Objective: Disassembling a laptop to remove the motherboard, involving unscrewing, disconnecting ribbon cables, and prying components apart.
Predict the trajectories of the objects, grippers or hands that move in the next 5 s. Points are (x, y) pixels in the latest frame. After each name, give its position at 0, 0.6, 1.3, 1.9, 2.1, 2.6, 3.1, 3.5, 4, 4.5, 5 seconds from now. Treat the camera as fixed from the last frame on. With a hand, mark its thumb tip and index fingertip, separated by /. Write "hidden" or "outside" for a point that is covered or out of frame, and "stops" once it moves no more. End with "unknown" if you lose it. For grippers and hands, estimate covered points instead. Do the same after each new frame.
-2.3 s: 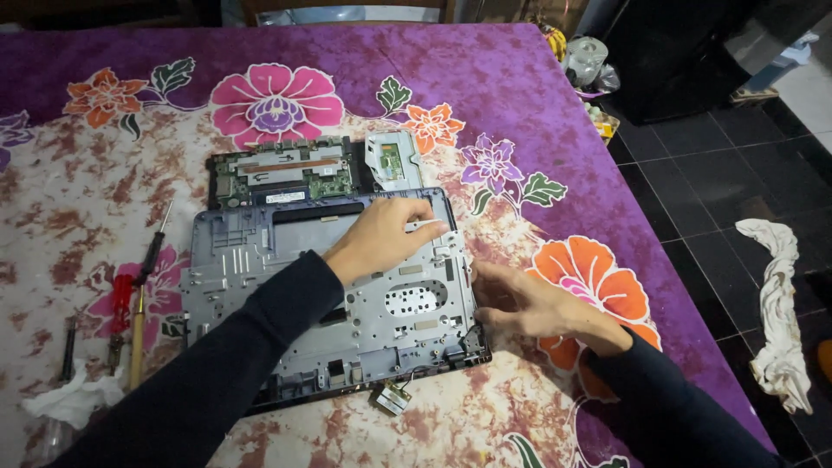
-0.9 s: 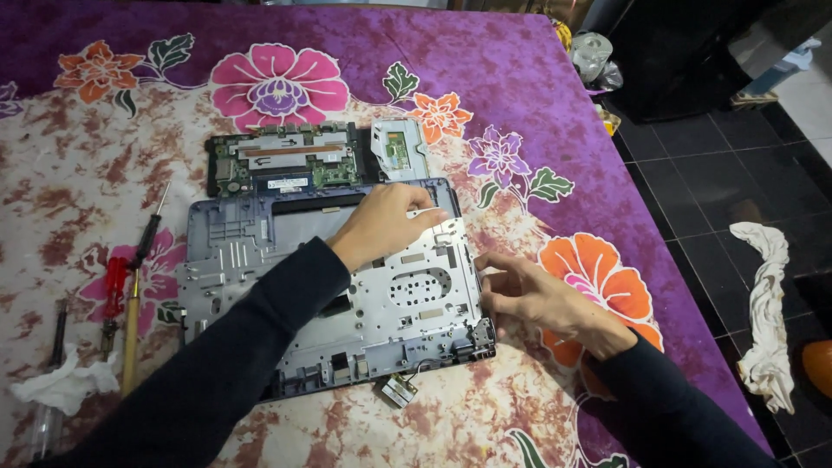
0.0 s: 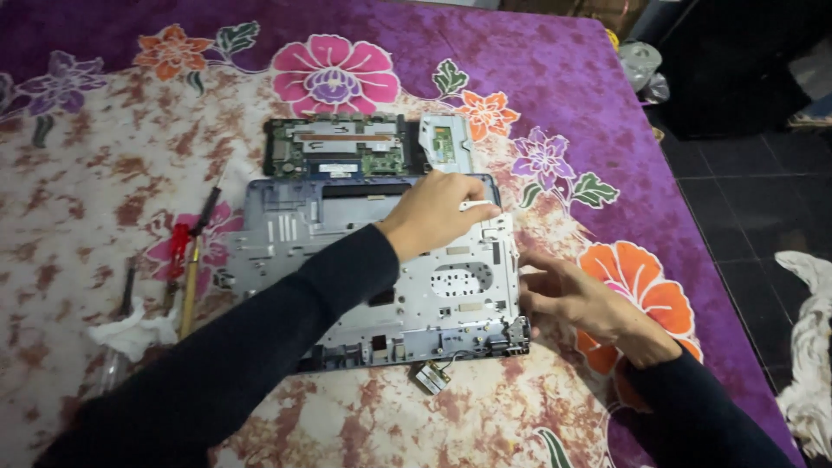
silver metal keyboard backing plate: (380, 278) (381, 280) (378, 279) (380, 272) (381, 268) (362, 264) (393, 265) (394, 261) (391, 259) (381, 260) (382, 262)
blue-grey laptop palmrest with keyboard: (377, 265) (378, 264) (383, 261) (377, 259) (376, 256) (358, 249) (376, 255) (379, 250) (378, 250) (376, 252) (375, 257)
black keyboard ribbon cable: (382, 296) (382, 296) (375, 296) (377, 286) (379, 283) (354, 280) (385, 279) (389, 277) (384, 273) (376, 266) (379, 277)
left hand: (494, 209)/(478, 213) (365, 254)/(355, 240) (375, 252)/(366, 218) (372, 244)/(370, 217) (373, 244)/(369, 219) (373, 227)/(363, 216) (407, 225)/(401, 213) (406, 227)/(402, 213) (370, 240)/(373, 220) (270, 261)/(259, 228) (251, 238)/(253, 221)
right hand: (506, 300)/(494, 276) (528, 298)/(514, 250) (535, 291)/(534, 256) (524, 289)/(522, 295) (538, 282)/(522, 260) (478, 288)/(483, 252) (358, 361)/(349, 327) (362, 351)/(351, 332) (360, 336)/(350, 336) (357, 338)/(353, 338) (352, 342)/(350, 338)

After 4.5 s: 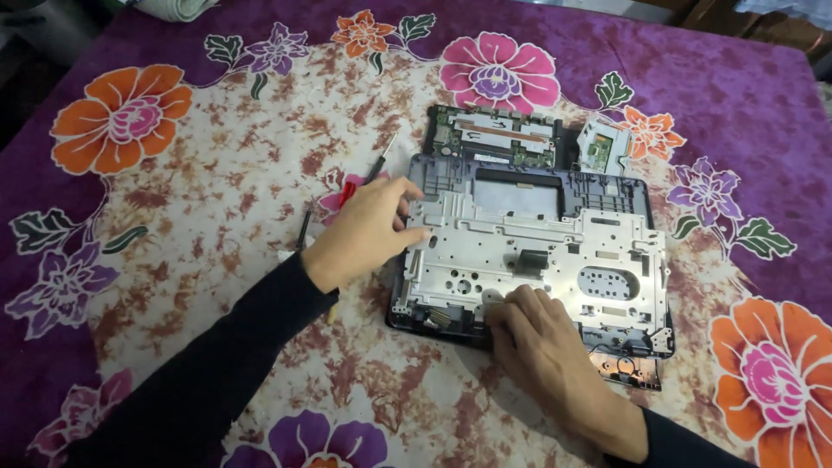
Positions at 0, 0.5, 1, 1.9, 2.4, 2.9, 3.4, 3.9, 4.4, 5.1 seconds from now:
silver metal keyboard backing plate: (533, 257) (536, 259) (534, 259) (535, 263) (535, 262) (533, 265) (530, 261) (518, 248) (499, 239) (491, 261)
blue-grey laptop palmrest with keyboard: (529, 248) (530, 253) (528, 253) (530, 255) (530, 252) (533, 254) (531, 250) (522, 255) (516, 265) (499, 306)
black keyboard ribbon cable: (532, 261) (535, 273) (532, 276) (531, 283) (532, 283) (529, 284) (524, 283) (490, 252) (477, 213) (494, 229)
left hand: (428, 234)/(421, 202) (422, 210)/(420, 195) (452, 262)/(427, 180) (424, 236)/(413, 214) (445, 270)/(420, 232) (439, 268)/(408, 225) (432, 253)/(406, 218) (393, 197)/(376, 172) (423, 226)/(423, 194) (445, 234)/(464, 186)
right hand: (494, 324)/(491, 323) (489, 327)/(488, 323) (440, 347)/(429, 330) (445, 348)/(421, 335) (609, 238)/(633, 191) (603, 240)/(612, 219) (555, 241)/(554, 241) (548, 226)/(551, 240) (528, 230)/(535, 231) (518, 272)/(511, 278)

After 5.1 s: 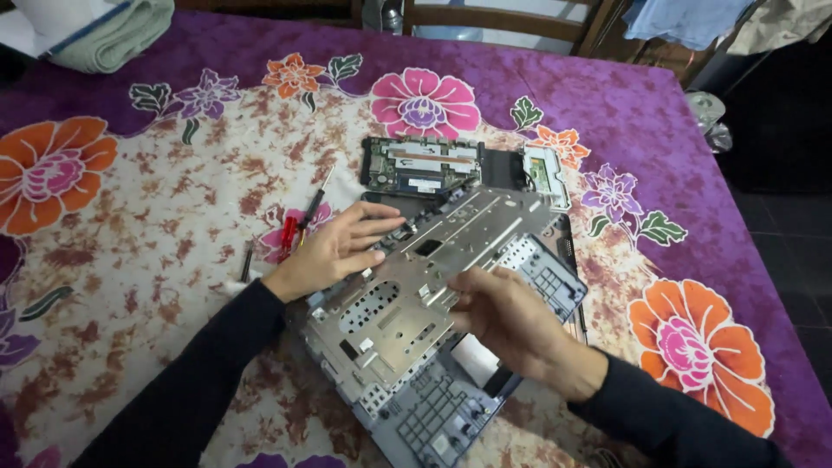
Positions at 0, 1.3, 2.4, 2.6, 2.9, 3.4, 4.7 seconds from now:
silver metal keyboard backing plate: (426, 277) (475, 245) (471, 241) stops
blue-grey laptop palmrest with keyboard: (439, 319) (476, 307) (463, 303) stops
black keyboard ribbon cable: (428, 247) hidden (474, 279) (474, 279) (468, 279) (468, 281) (484, 280)
left hand: (382, 257)/(396, 210) (374, 274)/(382, 244) (369, 270)/(382, 243) (375, 266)/(380, 244) (374, 265)/(380, 242) (367, 272)/(378, 244) (362, 266)/(377, 241)
right hand: (451, 284)/(446, 291) (440, 318)/(440, 294) (456, 351)/(436, 324) (494, 335)/(443, 315) (493, 317)/(474, 300) (493, 295)/(490, 305) (499, 273)/(507, 279)

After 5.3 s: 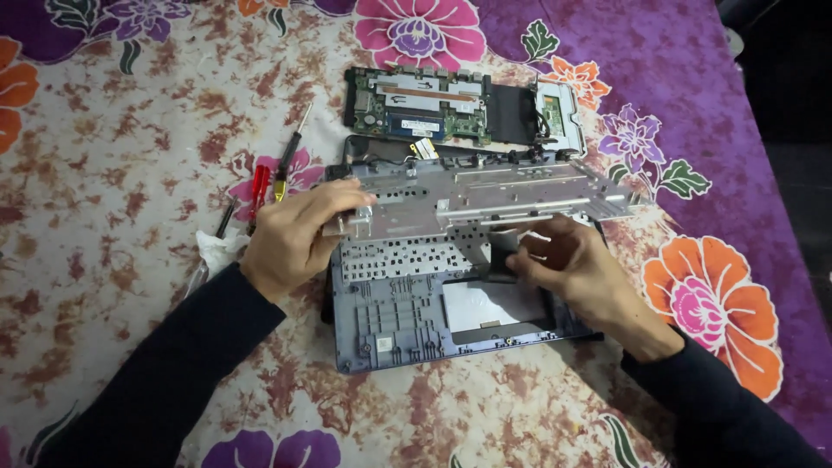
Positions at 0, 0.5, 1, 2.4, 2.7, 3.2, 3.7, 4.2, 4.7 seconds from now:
black keyboard ribbon cable: (503, 255) (488, 245) (500, 245) (480, 243) (481, 251) (485, 255) (484, 252) hidden hidden
left hand: (354, 232)/(370, 201) (362, 239)/(369, 207) (359, 233)/(369, 204) (357, 233)/(367, 204) (362, 243)/(366, 210) (370, 244)/(366, 220) (375, 168)/(409, 187) (505, 241)/(468, 224) (455, 235)/(466, 207)
right hand: (513, 265)/(514, 244) (507, 232)/(513, 251) (510, 244)/(513, 255) (505, 220)/(505, 262) (505, 230)/(494, 241) (499, 236)/(506, 212) (508, 242)/(499, 266) (505, 248)/(499, 268) (495, 265)/(474, 254)

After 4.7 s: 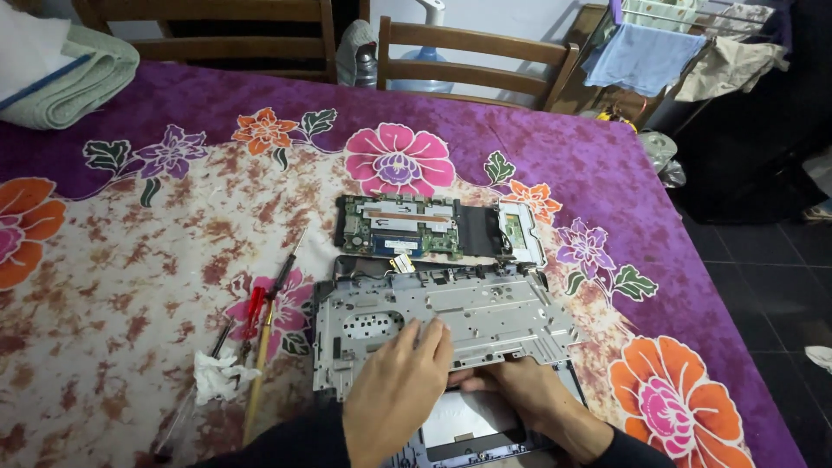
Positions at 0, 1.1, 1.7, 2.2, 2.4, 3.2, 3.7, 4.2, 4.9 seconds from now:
silver metal keyboard backing plate: (445, 328) (461, 305) (462, 305) (458, 305) (461, 306) (460, 304) (460, 304) (462, 326) (454, 322)
black keyboard ribbon cable: hidden (453, 345) (453, 345) (451, 345) (451, 345) (454, 350) (454, 347) (453, 327) (452, 299)
left hand: (430, 354)/(440, 327) (429, 325)/(466, 288) (427, 322)/(462, 289) (428, 323)/(458, 288) (427, 324)/(460, 288) (422, 322)/(463, 281) (422, 326)/(465, 281) (460, 375)/(453, 324) (448, 277)/(454, 276)
right hand: (470, 377)/(451, 364) (466, 327)/(459, 320) (461, 325)/(459, 312) (462, 317)/(461, 309) (459, 316)/(457, 310) (452, 310)/(447, 308) (457, 308)/(452, 304) (451, 317)/(445, 314) (480, 355)/(472, 353)

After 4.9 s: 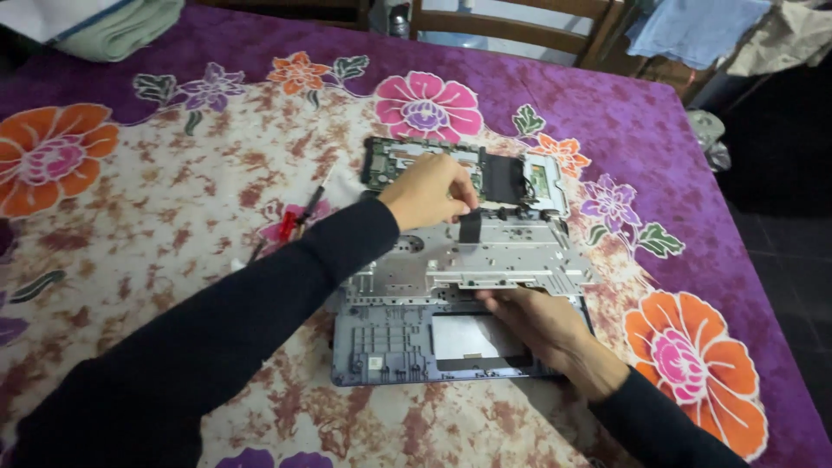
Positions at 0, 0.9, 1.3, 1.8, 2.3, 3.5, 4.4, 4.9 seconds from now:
silver metal keyboard backing plate: (471, 256) (449, 261) (449, 261) (449, 261) (447, 262) (447, 257) (451, 263) (452, 267)
wooden-handled brush: hidden (280, 302) (372, 282) (485, 342) (461, 349) (397, 326) (419, 351) (423, 352)
black keyboard ribbon cable: (471, 227) (462, 245) stops
left hand: (467, 211)/(474, 211) (294, 253)/(288, 255) (368, 237)/(373, 244) (342, 288)/(346, 289) (337, 302)/(336, 294) (336, 303)/(333, 287) (337, 303)/(333, 289) (337, 308)/(339, 295)
right hand: (494, 290)/(486, 291) (481, 363)/(480, 375) (431, 355)/(433, 303) (527, 345)/(492, 345) (463, 362)/(447, 341) (396, 333)/(388, 332) (427, 351)/(413, 349) (421, 356)/(414, 339)

